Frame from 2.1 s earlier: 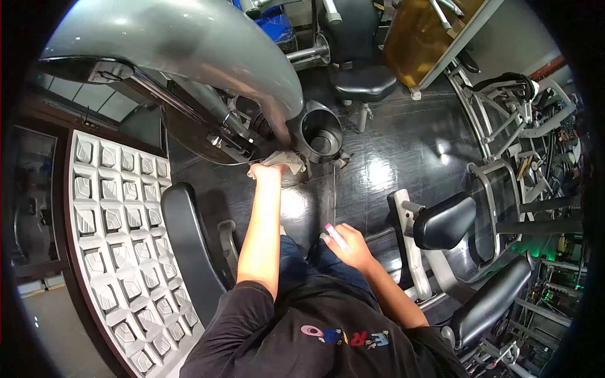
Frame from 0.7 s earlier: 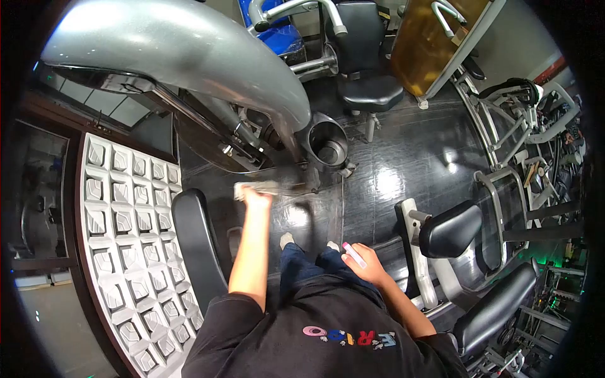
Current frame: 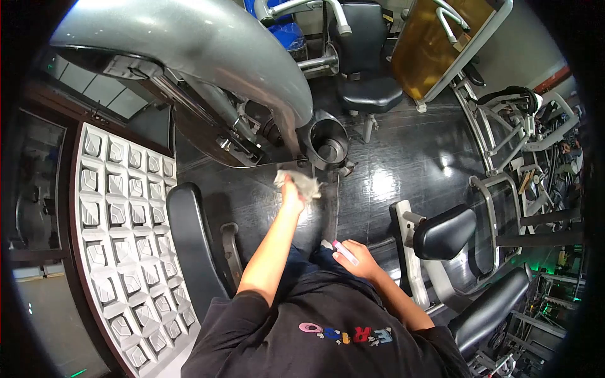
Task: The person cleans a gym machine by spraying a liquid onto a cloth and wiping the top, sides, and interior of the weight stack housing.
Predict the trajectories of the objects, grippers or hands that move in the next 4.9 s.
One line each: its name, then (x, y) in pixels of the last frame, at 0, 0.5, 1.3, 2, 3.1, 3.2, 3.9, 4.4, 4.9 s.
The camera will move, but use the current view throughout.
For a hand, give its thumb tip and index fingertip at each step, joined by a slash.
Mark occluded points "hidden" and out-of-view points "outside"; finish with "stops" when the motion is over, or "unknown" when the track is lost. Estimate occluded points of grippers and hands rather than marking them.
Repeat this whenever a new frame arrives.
beige cleaning cloth: (298, 183) (285, 201) (279, 186) (270, 216) (212, 223) (215, 222) (226, 176) (267, 174) (222, 185)
small spray bottle with pink nozzle: (345, 252) (353, 262) (349, 269) (318, 232) (245, 210) (241, 210) (317, 300) (327, 272) (344, 262)
left hand: (286, 172)/(296, 172) (279, 196)/(286, 192) (264, 175)/(278, 173) (257, 212)/(269, 207) (200, 215)/(213, 212) (203, 213)/(218, 212) (214, 170)/(227, 162) (250, 160)/(268, 151) (200, 188)/(215, 175)
right hand: (336, 256)/(341, 253) (344, 265)/(350, 262) (341, 273)/(345, 268) (308, 238)/(316, 230) (236, 213)/(249, 210) (233, 213)/(245, 210) (309, 295)/(315, 298) (317, 271)/(325, 272) (334, 262)/(343, 262)

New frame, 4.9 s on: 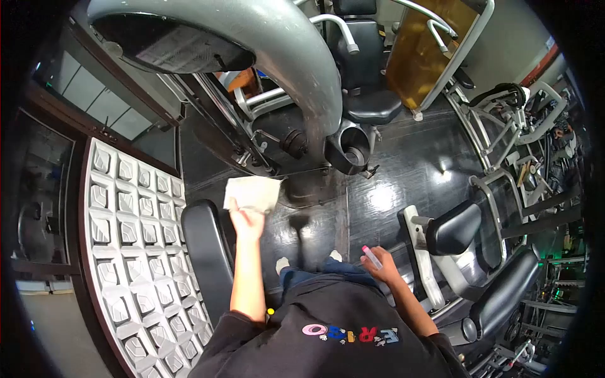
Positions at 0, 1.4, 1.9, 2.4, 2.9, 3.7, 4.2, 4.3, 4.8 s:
beige cleaning cloth: (252, 194) (246, 254) (266, 243) (270, 188) (253, 187) (236, 187) (220, 205) (217, 204) (214, 208)
small spray bottle with pink nozzle: (372, 258) (270, 253) (286, 250) (314, 252) (335, 240) (337, 241) (280, 220) (266, 216) (242, 209)
left hand: (231, 197)/(245, 184) (234, 229)/(264, 236) (260, 233)/(276, 238) (260, 181)/(274, 179) (246, 182)/(254, 177) (224, 194)/(234, 181) (208, 204)/(219, 197) (204, 203)/(216, 197) (203, 201)/(216, 198)
right hand: (363, 259)/(371, 259) (253, 253)/(258, 252) (272, 250)/(275, 244) (302, 253)/(309, 251) (325, 243)/(327, 237) (328, 245)/(329, 240) (269, 225)/(278, 221) (255, 218)/(266, 216) (231, 211)/(245, 210)

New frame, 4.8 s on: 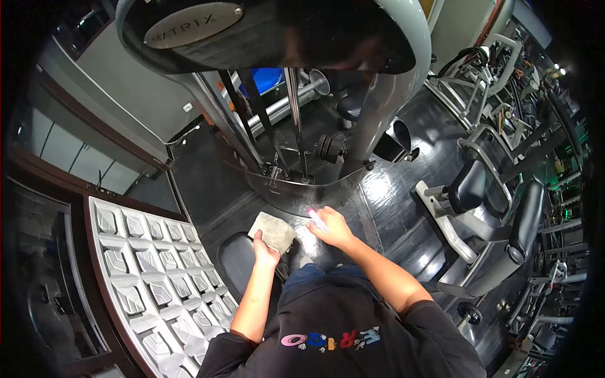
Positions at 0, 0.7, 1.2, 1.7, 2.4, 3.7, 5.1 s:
beige cleaning cloth: (273, 232) (315, 220) (290, 206) (273, 207) (258, 178) (296, 221) (300, 214)
small spray bottle with pink nozzle: (318, 220) (367, 274) (363, 273) (367, 269) (373, 274) (348, 253) (350, 272)
left hand: (260, 229)/(271, 222) (304, 213)/(313, 208) (281, 201)/(292, 195) (271, 212)/(274, 204) (243, 185)/(255, 172) (286, 219)/(295, 216) (287, 212)/(299, 206)
right hand: (308, 226)/(320, 221) (356, 277)/(362, 278) (353, 275)/(359, 276) (356, 269)/(361, 271) (364, 274)/(368, 275) (338, 253)/(345, 255) (341, 275)/(347, 275)

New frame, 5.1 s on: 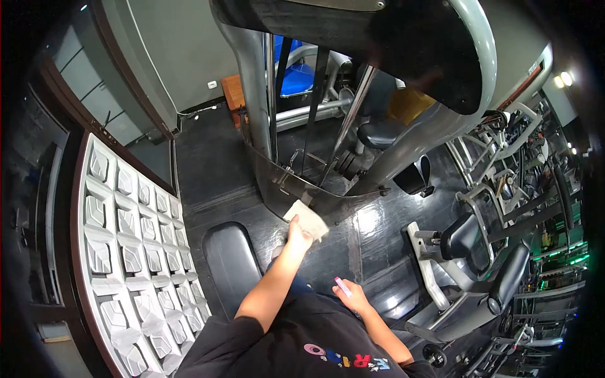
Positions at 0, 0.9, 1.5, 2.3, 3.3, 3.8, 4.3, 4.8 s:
beige cleaning cloth: (307, 219) (288, 188) (247, 208) (264, 163) (270, 176) (244, 178) (250, 163) (225, 227)
small spray bottle with pink nozzle: (344, 288) (329, 239) (305, 211) (344, 267) (330, 247) (327, 227) (327, 235) (272, 192)
left hand: (295, 214)/(308, 211) (279, 178)/(288, 174) (237, 201)/(249, 199) (249, 151)/(258, 146) (258, 171)/(269, 167) (236, 172)/(243, 171) (241, 162)/(246, 157) (216, 227)/(220, 221)
right hand: (335, 289)/(339, 291) (319, 240)/(324, 241) (296, 211)/(304, 214) (335, 264)/(337, 268) (320, 246)/(325, 249) (317, 226)/(322, 231) (314, 237)/(320, 239) (263, 198)/(277, 193)

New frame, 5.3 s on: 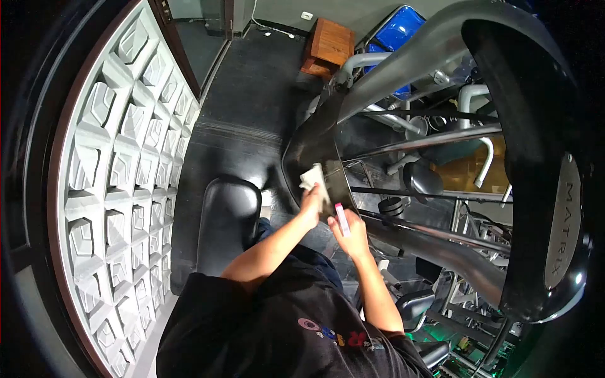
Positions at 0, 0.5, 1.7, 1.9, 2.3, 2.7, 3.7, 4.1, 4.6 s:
beige cleaning cloth: (315, 183) (331, 196) (258, 150) (283, 154) (314, 136) (325, 151) (323, 180) (315, 111) (341, 256)
small spray bottle with pink nozzle: (342, 220) (339, 247) (328, 181) (330, 182) (331, 191) (331, 236) (316, 238) (326, 260) (333, 294)
left hand: (316, 182)/(320, 181) (322, 193)/(329, 192) (255, 146)/(261, 143) (284, 155)/(287, 153) (316, 140)/(319, 139) (330, 161)/(328, 148) (316, 185)/(318, 173) (314, 123)/(314, 117) (339, 255)/(341, 249)
right hand: (330, 221)/(340, 223) (329, 248)/(335, 247) (317, 182)/(326, 185) (318, 182)/(327, 186) (318, 191)/(328, 194) (321, 236)/(328, 237) (307, 237)/(313, 234) (318, 260)/(323, 259) (325, 297)/(329, 293)

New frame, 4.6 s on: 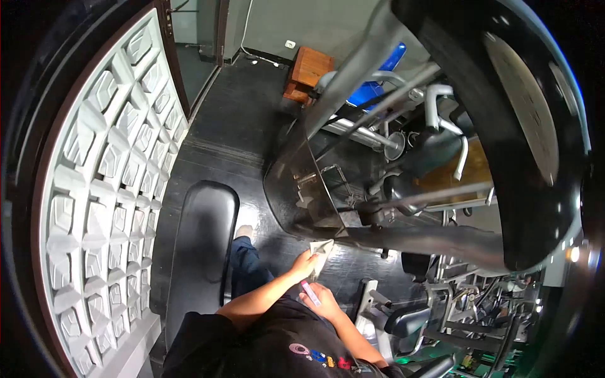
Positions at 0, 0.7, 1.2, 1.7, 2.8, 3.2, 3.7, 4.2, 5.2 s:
beige cleaning cloth: (320, 255) (286, 309) (330, 303) (367, 301) (446, 318) (451, 308) (441, 287) (466, 283) (482, 273)
small spray bottle with pink nozzle: (311, 293) (326, 330) (340, 325) (368, 323) (443, 333) (449, 325) (456, 308) (469, 303) (480, 293)
left hand: (317, 253)/(319, 248) (286, 303)/(291, 299) (325, 305)/(329, 299) (355, 312)/(356, 302) (445, 321)/(438, 309) (445, 322)/(444, 300) (449, 278)/(441, 278) (475, 272)/(466, 274) (486, 268)/(480, 271)
right hand: (302, 296)/(308, 292) (318, 333)/(320, 330) (335, 325)/(339, 317) (355, 319)/(367, 310) (441, 333)/(443, 324) (448, 329)/(448, 317) (456, 306)/(456, 299) (469, 304)/(467, 299) (482, 290)/(479, 288)

